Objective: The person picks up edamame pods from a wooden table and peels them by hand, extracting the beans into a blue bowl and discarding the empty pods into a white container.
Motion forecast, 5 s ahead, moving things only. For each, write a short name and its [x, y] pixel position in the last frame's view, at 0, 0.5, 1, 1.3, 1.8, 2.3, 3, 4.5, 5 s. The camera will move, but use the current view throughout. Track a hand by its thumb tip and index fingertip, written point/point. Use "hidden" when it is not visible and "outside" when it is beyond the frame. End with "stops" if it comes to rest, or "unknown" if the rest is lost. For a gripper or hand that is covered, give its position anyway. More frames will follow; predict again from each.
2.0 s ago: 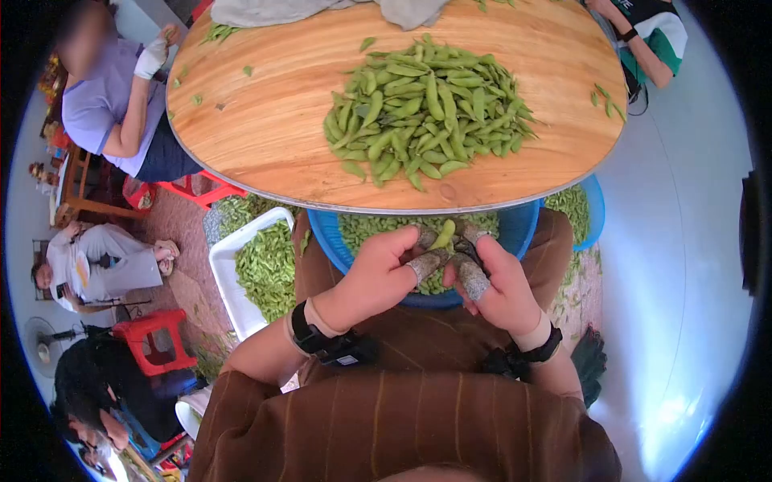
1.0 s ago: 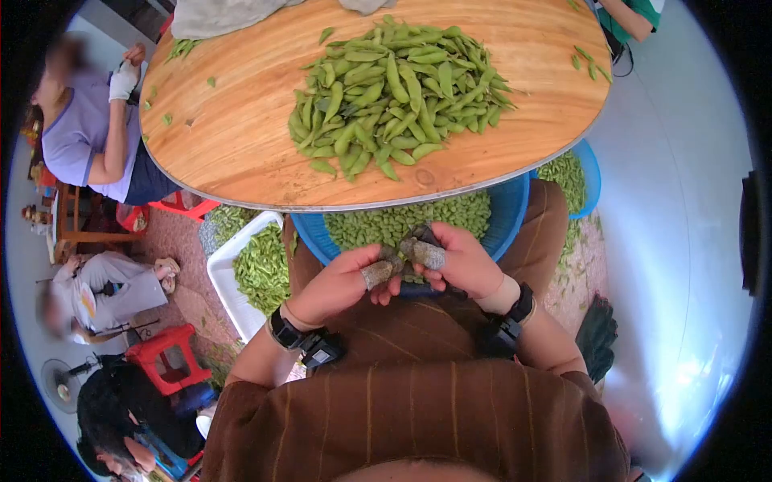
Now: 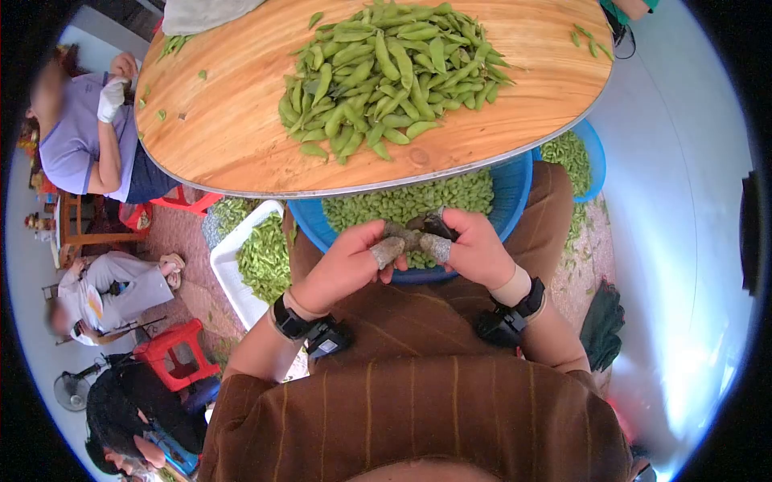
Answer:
green edamame pod: [411, 239] [407, 216] [410, 220] [413, 215] [411, 222] [415, 233] [413, 226] hidden hidden
small black knife: [437, 227] [434, 226] [427, 228] [436, 214] [448, 204] [438, 227] [445, 218] [471, 183] [475, 177]
left hand: [397, 241]/[402, 254] [390, 234]/[401, 227] [393, 236]/[401, 229] [397, 221]/[402, 226] [403, 233]/[411, 243] [405, 232]/[403, 247] [401, 224]/[408, 232] [252, 266]/[243, 264] [408, 216]/[423, 222]
right hand: [428, 240]/[426, 234] [436, 245]/[415, 211] [423, 244]/[406, 224] [427, 232]/[418, 224] [432, 216]/[453, 215] [427, 246]/[433, 244] [428, 236]/[423, 236] [442, 187]/[452, 173] [448, 193]/[456, 163]

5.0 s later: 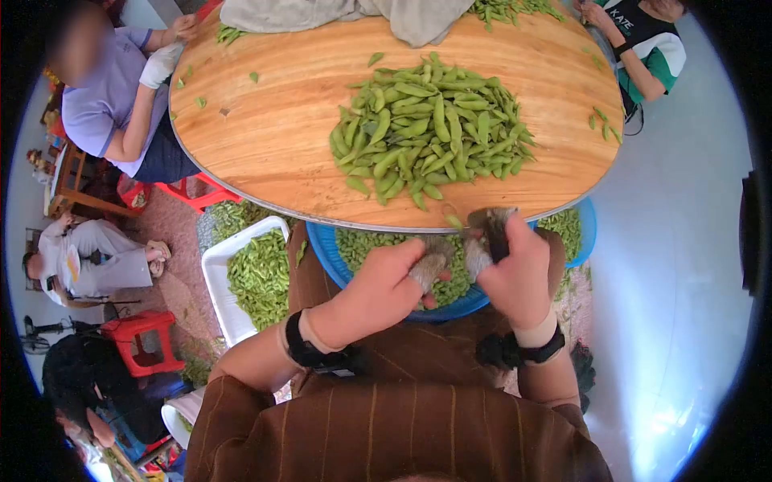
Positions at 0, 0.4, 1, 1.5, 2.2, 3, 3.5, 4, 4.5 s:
green edamame pod: [455, 222] [442, 248] [447, 262] [439, 270] hidden hidden hidden hidden hidden
green edamame pod: hidden hidden hidden hidden [493, 182] [451, 255] [435, 272] [430, 266] [439, 266]
small black knife: [496, 237] [475, 268] [463, 273] [477, 262] [533, 208] [479, 267] [469, 275] [460, 271] [463, 264]
left hand: [437, 261]/[446, 268] [425, 274]/[439, 262] [431, 280]/[427, 291] [425, 265]/[431, 281] [365, 263]/[365, 247] [429, 270]/[442, 255] [431, 286]/[437, 279] [422, 255]/[423, 273] [422, 283]/[433, 285]
right hand: [471, 247]/[483, 224] [469, 293]/[466, 274] [458, 290]/[444, 275] [457, 281]/[456, 260] [508, 214]/[511, 198] [469, 286]/[462, 262] [464, 283]/[448, 269] [455, 281]/[441, 270] [449, 277]/[458, 254]

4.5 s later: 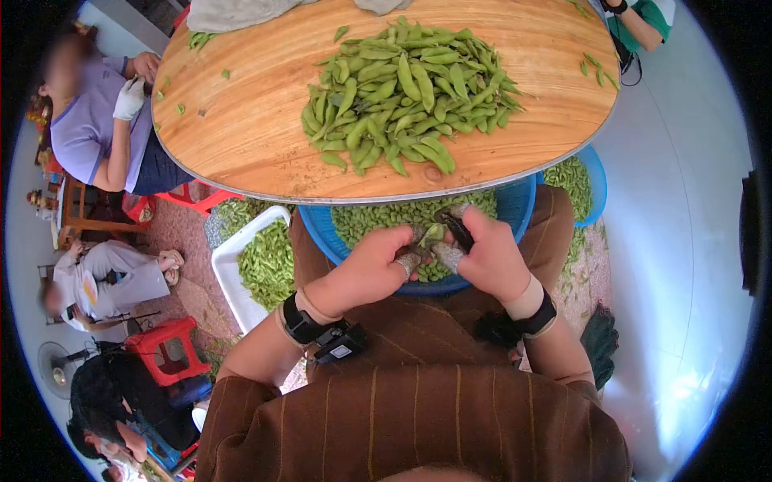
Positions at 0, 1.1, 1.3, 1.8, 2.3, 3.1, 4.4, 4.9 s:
green edamame pod: [432, 234] [436, 224] [451, 217] [322, 244] hidden hidden hidden hidden
green edamame pod: [432, 157] [432, 157] [432, 157] [432, 157] [451, 208] [434, 223] [419, 234] [415, 275]
small black knife: [457, 230] [464, 220] [487, 206] [476, 183] [491, 224] [462, 230] [453, 223] [442, 252]
left hand: [415, 254]/[428, 255] [434, 233]/[447, 228] [426, 227]/[435, 216] [310, 254]/[320, 231] [413, 254]/[430, 214] [411, 236]/[409, 229] [398, 254]/[402, 265] [405, 288]/[404, 299]
right hand: [444, 245]/[451, 220] [449, 224]/[454, 228] [470, 210]/[473, 218] [464, 193]/[470, 168] [468, 236]/[462, 210] [458, 248]/[444, 238] [452, 231]/[463, 219] [424, 278]/[433, 267]

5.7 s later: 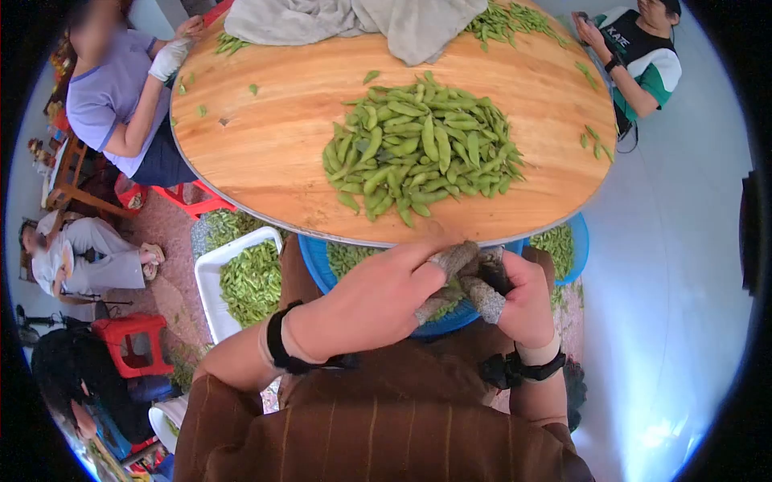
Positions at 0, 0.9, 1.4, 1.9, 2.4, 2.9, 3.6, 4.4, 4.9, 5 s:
green edamame pod: [464, 272] [431, 278] [419, 280] [418, 290] [418, 280] [419, 285] [429, 286] [419, 273] [423, 304] [424, 285]
small black knife: [495, 275] [465, 277] [444, 290] [457, 324] [445, 322] [454, 328] [459, 319] [464, 280] [457, 290] [458, 286]
left hand: [439, 285]/[444, 269] [414, 285]/[424, 289] [397, 294]/[398, 285] [406, 302]/[406, 292] [392, 297]/[395, 286] [411, 292]/[409, 293] [412, 290]/[417, 300] [398, 292]/[395, 288] [411, 314]/[413, 315] [408, 302]/[412, 306]
right hand: [467, 284]/[465, 261] [445, 289]/[442, 271] [437, 301]/[424, 277] [440, 296]/[421, 285] [432, 294]/[423, 291] [434, 295]/[423, 295] [448, 293]/[439, 278] [453, 289]/[453, 274] [441, 305]/[437, 302] [440, 300]/[440, 293]

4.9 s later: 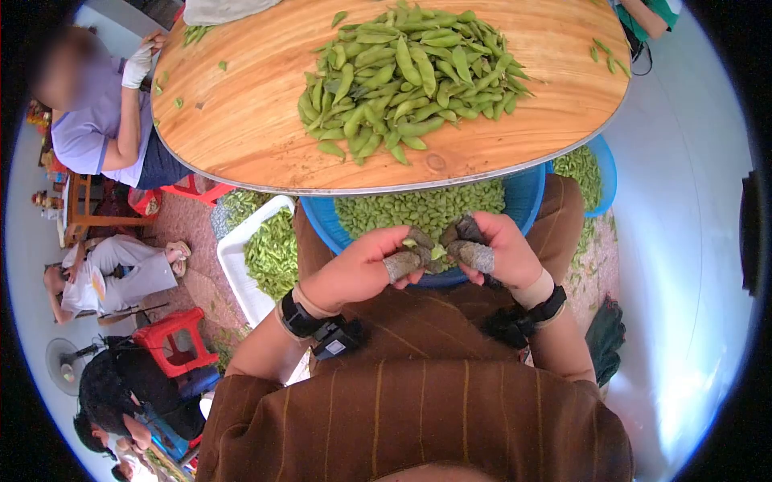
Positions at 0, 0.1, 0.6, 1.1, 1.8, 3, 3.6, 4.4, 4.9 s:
green edamame pod: [435, 252] [433, 230] [426, 250] [428, 251] [301, 256] hidden hidden hidden hidden
green edamame pod: [419, 127] [419, 127] [419, 127] [419, 127] [419, 127] [426, 195] [420, 206] [417, 214] [423, 218]
small black knife: [470, 231] [473, 227] [458, 240] [464, 242] [462, 217] [481, 188] [471, 208] [452, 225] [448, 233]
left hand: [421, 265]/[425, 266] [417, 251]/[421, 255] [410, 255]/[414, 246] [422, 257]/[424, 269] [292, 267]/[292, 271] [406, 233]/[405, 215] [413, 233]/[423, 224] [408, 240]/[414, 235] [412, 244]/[419, 233]
right hand: [453, 252]/[450, 248] [455, 245]/[454, 237] [450, 253]/[459, 241] [445, 250]/[447, 228] [476, 235]/[472, 218] [441, 204]/[446, 176] [460, 226]/[467, 214] [452, 248]/[440, 233] [449, 254]/[428, 227]

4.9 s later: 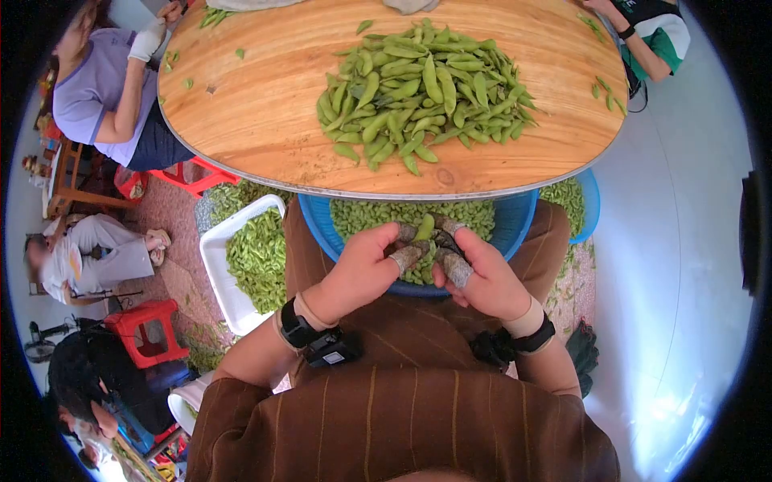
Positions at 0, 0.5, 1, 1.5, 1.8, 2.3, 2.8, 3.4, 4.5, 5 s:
green edamame pod: [425, 229] [431, 248] [427, 243] [427, 255] [432, 265] [430, 260] [428, 244] [423, 254] [416, 248] hidden
small black knife: [449, 245] [476, 289] [475, 291] [459, 243] [462, 244] [466, 239] [471, 224] [444, 246] [459, 228] [427, 262]
left hand: [413, 252]/[419, 242] [414, 274]/[416, 258] [415, 258]/[416, 272] [418, 269]/[423, 275] [423, 273]/[425, 282] [423, 271]/[428, 278] [418, 252]/[421, 263] [414, 262]/[414, 271] [388, 247]/[389, 253] [263, 266]/[258, 266]
right hand: [448, 264]/[430, 237] [457, 261]/[434, 246] [456, 266]/[438, 253] [449, 258]/[453, 243] [448, 265]/[451, 252] [446, 261]/[447, 249] [462, 239]/[465, 227] [443, 260]/[450, 242] [443, 238]/[453, 245] [433, 273]/[439, 264]

